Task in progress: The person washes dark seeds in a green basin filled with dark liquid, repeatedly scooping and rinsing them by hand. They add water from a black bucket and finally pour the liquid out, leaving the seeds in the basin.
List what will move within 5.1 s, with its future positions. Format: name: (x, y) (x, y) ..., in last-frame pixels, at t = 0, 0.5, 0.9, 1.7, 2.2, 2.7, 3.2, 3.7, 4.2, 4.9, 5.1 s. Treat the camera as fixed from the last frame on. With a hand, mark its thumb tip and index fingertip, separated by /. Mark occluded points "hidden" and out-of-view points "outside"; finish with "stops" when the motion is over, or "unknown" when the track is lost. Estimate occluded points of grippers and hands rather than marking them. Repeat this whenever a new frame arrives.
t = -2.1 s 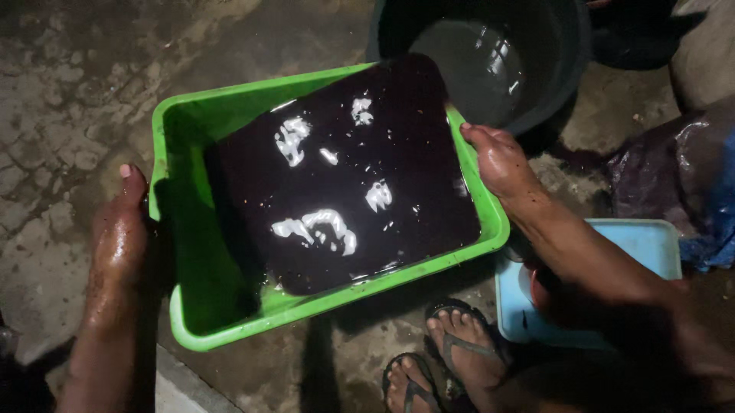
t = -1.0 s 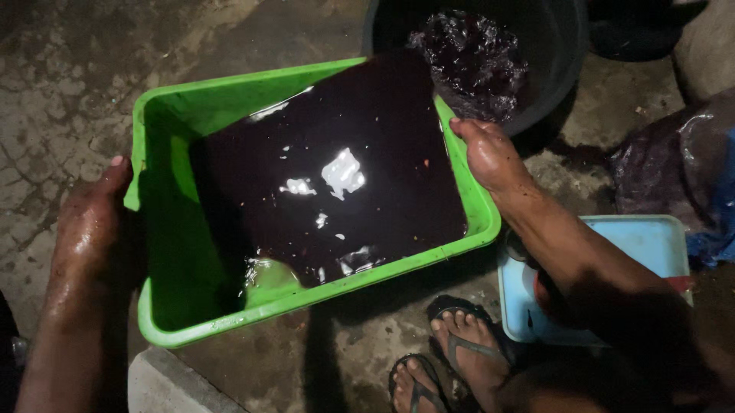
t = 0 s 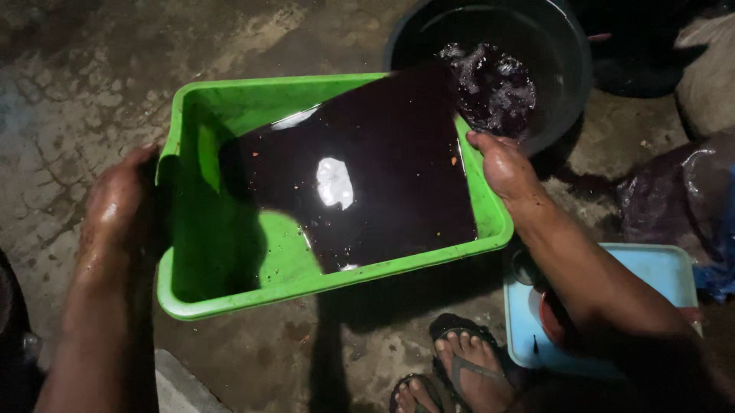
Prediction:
green rectangular plastic basin: (333, 190) (331, 188) (330, 185) (336, 185) (340, 177) (340, 174) (335, 176) (333, 173) (331, 172) (326, 166) (324, 164)
left hand: (141, 149)/(169, 159) (149, 150)/(179, 153) (152, 146)/(178, 151) (170, 133)/(178, 154) (180, 122)/(170, 145) (184, 121)/(174, 148) (174, 120)/(175, 149) (173, 116)/(169, 145) (175, 112)/(166, 144) (173, 101)/(163, 125) (171, 98)/(172, 129)

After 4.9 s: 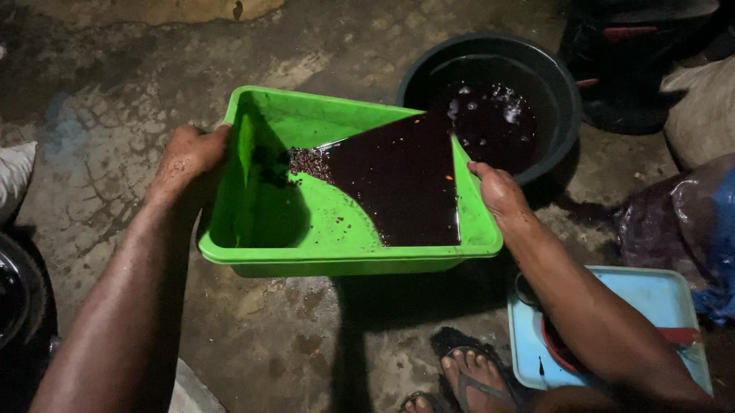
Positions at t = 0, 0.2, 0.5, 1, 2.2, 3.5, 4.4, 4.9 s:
green rectangular plastic basin: (347, 184) (346, 181) (345, 179) (346, 178) (345, 174) (344, 172) (341, 169) (342, 166)
left hand: (228, 126)/(215, 145) (228, 123)/(223, 148) (229, 119)/(226, 144) (231, 115)/(225, 143) (234, 111)/(229, 137) (234, 108)/(214, 128) (232, 114)/(217, 116) (229, 111)/(214, 110)
right hand: (477, 166)/(466, 179) (477, 163)/(461, 178) (476, 162)/(456, 179) (478, 162)/(457, 175) (479, 161)/(461, 173) (476, 160)/(457, 171) stops

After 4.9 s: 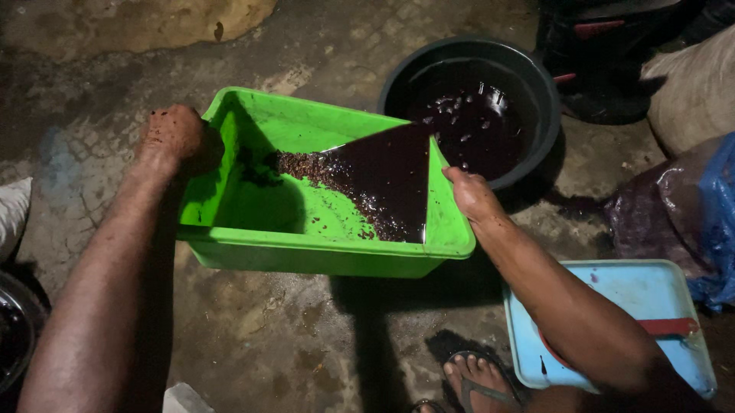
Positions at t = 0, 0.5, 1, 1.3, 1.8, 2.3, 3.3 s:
left hand: (208, 142)/(194, 142) (198, 134)/(190, 130) (207, 133)/(203, 124) (208, 135)/(200, 124) (208, 129)/(201, 121) (208, 125)/(203, 117) (207, 101)/(208, 98)

